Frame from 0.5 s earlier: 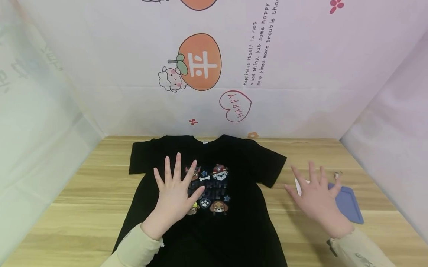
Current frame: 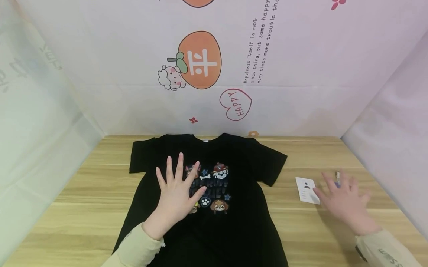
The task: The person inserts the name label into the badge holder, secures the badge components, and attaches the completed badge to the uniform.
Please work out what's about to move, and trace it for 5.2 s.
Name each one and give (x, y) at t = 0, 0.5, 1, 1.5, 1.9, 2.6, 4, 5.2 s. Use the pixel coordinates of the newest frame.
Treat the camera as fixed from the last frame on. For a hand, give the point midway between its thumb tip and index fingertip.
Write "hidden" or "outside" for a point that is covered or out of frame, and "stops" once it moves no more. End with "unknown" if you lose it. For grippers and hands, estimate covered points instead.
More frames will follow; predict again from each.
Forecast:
blue badge holder: (346, 201) (346, 201) (343, 201) (342, 201) (342, 199) (342, 201) (331, 189) (255, 176)
metal badge clip with clear strap: (338, 176) (338, 176) (338, 176) (340, 176) (336, 174) (323, 177) (313, 162) (257, 143)
right hand: (322, 177) (332, 180) (336, 183) (337, 185) (340, 186) (335, 185) (324, 177) (259, 161)

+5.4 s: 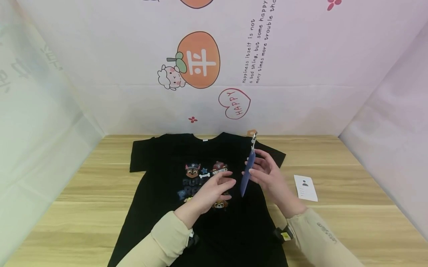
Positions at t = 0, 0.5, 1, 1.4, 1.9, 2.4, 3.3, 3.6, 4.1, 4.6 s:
blue badge holder: (247, 173) (239, 174) (235, 173) (232, 173) (230, 178) (225, 182) (220, 185) (220, 185) (222, 183) (219, 178)
metal badge clip with clear strap: (253, 141) (250, 142) (253, 147) (251, 149) (253, 159) (251, 169) (246, 179) (245, 178) (242, 176) (234, 177)
left hand: (238, 176) (235, 176) (231, 175) (227, 175) (223, 176) (218, 178) (214, 179) (215, 179) (214, 175) (222, 174)
right hand: (255, 159) (248, 162) (248, 163) (253, 161) (265, 152) (259, 154) (253, 177) (254, 176) (252, 173) (242, 174)

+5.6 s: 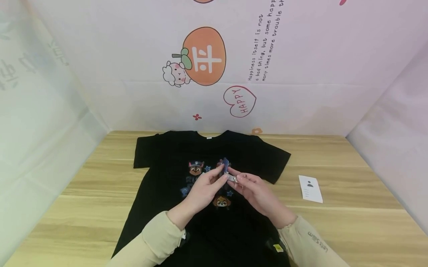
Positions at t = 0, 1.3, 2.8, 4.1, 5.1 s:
blue badge holder: (225, 169) (223, 174) (223, 179) (224, 188) (225, 192)
metal badge clip with clear strap: (232, 179) (232, 182) (241, 179) stops
left hand: (231, 169) (228, 169) (230, 171) (230, 182) (230, 188)
right hand: (239, 180) (242, 184) (256, 184) (251, 169) (249, 173)

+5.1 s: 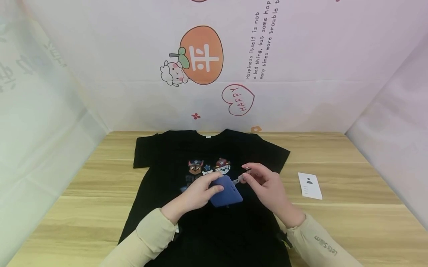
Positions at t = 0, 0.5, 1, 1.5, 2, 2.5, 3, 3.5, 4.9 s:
blue badge holder: (224, 191) (214, 184) (205, 185) (201, 186) (201, 186) (201, 187) (202, 187) (203, 187) (216, 194)
metal badge clip with clear strap: (242, 177) (242, 175) (243, 186) (240, 191) (238, 193) (237, 192) (238, 193) (239, 199) (239, 199)
left hand: (229, 186) (217, 177) (208, 176) (205, 178) (205, 177) (205, 178) (206, 179) (207, 177) (222, 186)
right hand: (247, 171) (249, 163) (247, 174) (243, 182) (239, 186) (237, 188) (237, 190) (239, 183) (234, 177)

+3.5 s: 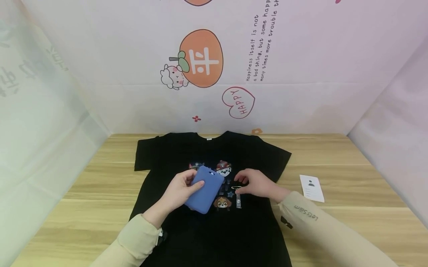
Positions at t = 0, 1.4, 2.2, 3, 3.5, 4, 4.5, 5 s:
blue badge holder: (204, 190) (217, 197) (222, 202) (227, 181) (227, 183) (227, 186) stops
left hand: (208, 180) (222, 189) (227, 190) (218, 173) (220, 174) (221, 179) stops
right hand: (240, 186) (235, 180) (237, 184) (249, 171) (250, 173) (249, 176) (248, 178) (247, 180)

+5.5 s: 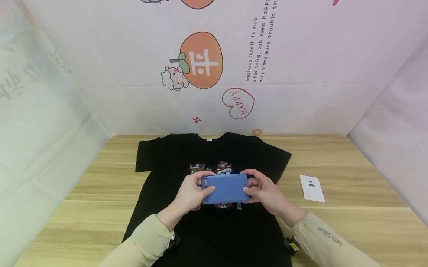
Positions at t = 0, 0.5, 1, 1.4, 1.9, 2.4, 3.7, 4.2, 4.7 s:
right hand: (247, 180) (248, 182) (248, 183) (250, 183) (252, 181) (254, 182) (256, 186) stops

